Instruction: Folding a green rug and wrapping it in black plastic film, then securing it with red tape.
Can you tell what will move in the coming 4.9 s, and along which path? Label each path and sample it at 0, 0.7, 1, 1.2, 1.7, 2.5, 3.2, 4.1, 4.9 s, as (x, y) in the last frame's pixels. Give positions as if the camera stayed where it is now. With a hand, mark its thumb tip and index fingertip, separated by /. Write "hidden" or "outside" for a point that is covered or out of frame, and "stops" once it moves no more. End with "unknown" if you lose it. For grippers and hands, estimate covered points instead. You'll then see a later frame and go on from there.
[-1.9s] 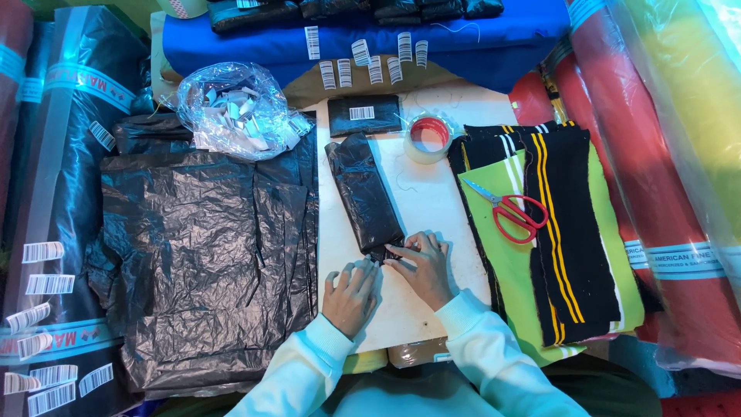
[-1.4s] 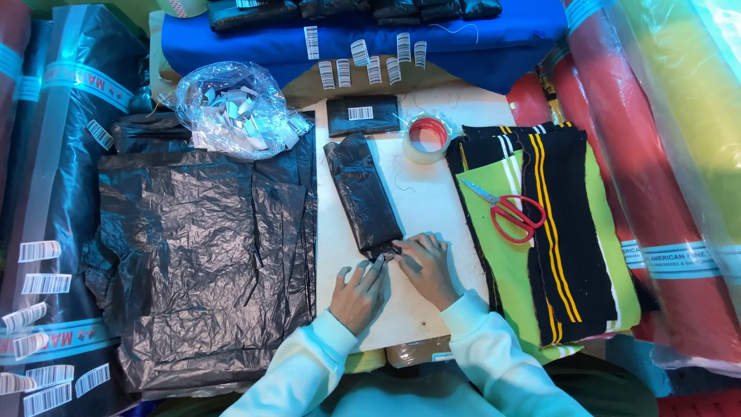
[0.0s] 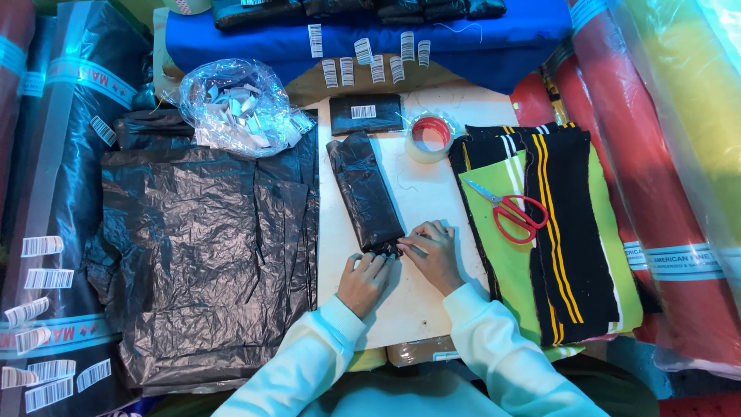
black plastic-wrapped long package: (365, 195) (364, 194) (365, 193) (364, 193) (364, 194) (365, 193) (363, 191) (365, 195) (420, 235)
left hand: (387, 271)/(385, 270) (386, 259)/(385, 256) (387, 259)/(382, 259) (384, 253)/(382, 255) (371, 237)/(369, 239) (370, 236)/(368, 236) (366, 234)/(366, 234) (412, 279)/(394, 247) (374, 308)/(376, 270)
right hand: (400, 244)/(403, 244) (398, 261)/(393, 254) (397, 259)/(394, 254) (394, 250)/(398, 251) (384, 232)/(391, 241) (392, 227)/(397, 228) (385, 226)/(387, 224) (384, 209)/(390, 198) (399, 264)/(425, 222)

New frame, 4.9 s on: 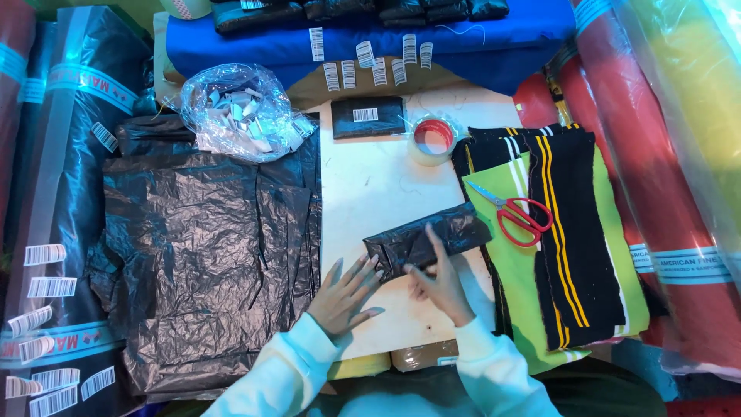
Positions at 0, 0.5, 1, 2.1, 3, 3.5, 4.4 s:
left hand: (380, 314)/(382, 275) (374, 310)/(384, 270) (374, 308)/(387, 269) (377, 299)/(389, 274) stops
right hand: (405, 270)/(431, 226) (392, 266)/(385, 256) (382, 257)/(394, 262) (393, 266)/(385, 240) (411, 243)/(415, 207) (395, 274)/(386, 268) (388, 268)/(379, 254)

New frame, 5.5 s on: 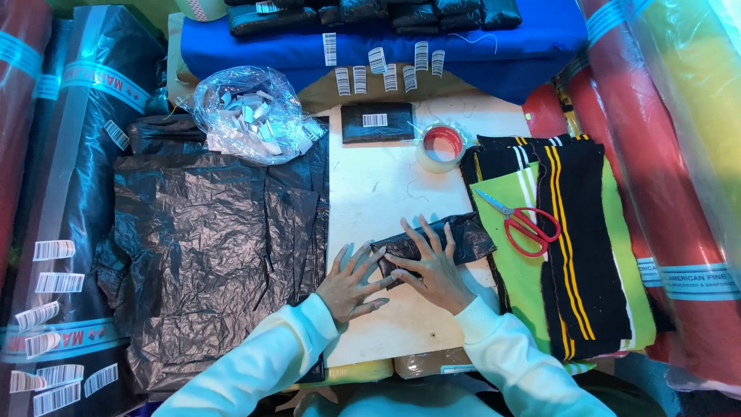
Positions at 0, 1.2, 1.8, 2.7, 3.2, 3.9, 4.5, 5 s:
clear tape roll with red core: (441, 147) (434, 149) (435, 152) (432, 155) (427, 162) (425, 162) (424, 162) (415, 169)
right hand: (391, 271)/(386, 260) (419, 171)/(424, 155) (452, 177)/(462, 163) (448, 180)/(445, 177) (441, 188)/(441, 186) stops

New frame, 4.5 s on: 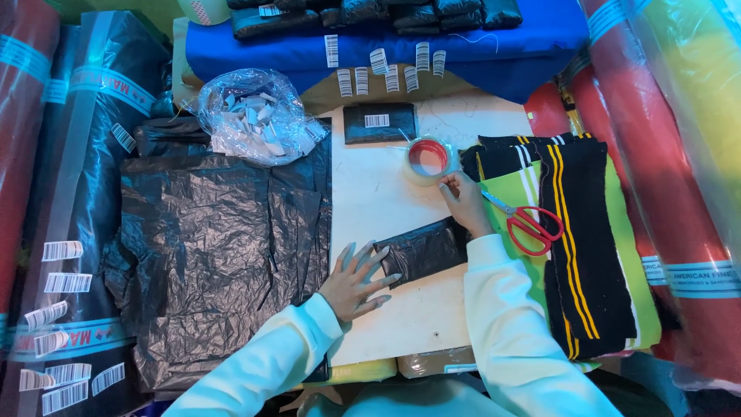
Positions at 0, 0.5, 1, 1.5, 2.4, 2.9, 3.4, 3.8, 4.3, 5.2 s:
clear tape roll with red core: (427, 161) (418, 168) (406, 188) (413, 191) stops
right hand: (441, 186)/(439, 183) (443, 185)/(440, 185) (433, 198)/(433, 200) (437, 196)/(438, 187) (439, 188)/(437, 191) (443, 192)/(437, 180) (437, 188)/(440, 192) (439, 201)/(440, 201) (441, 210)/(444, 211) (445, 214)/(449, 213)

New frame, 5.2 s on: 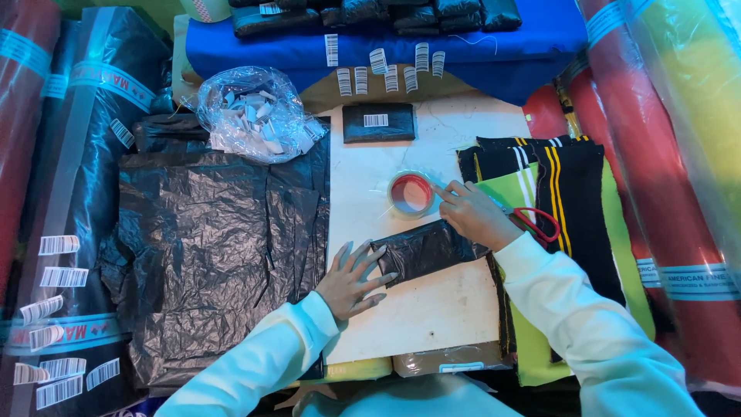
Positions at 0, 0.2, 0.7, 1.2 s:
small strip of clear tape: (435, 185) (437, 186) (427, 231) (402, 240)
right hand: (441, 214)/(445, 213) (443, 218)/(446, 216) (435, 228)/(438, 227) (400, 253)/(400, 243)

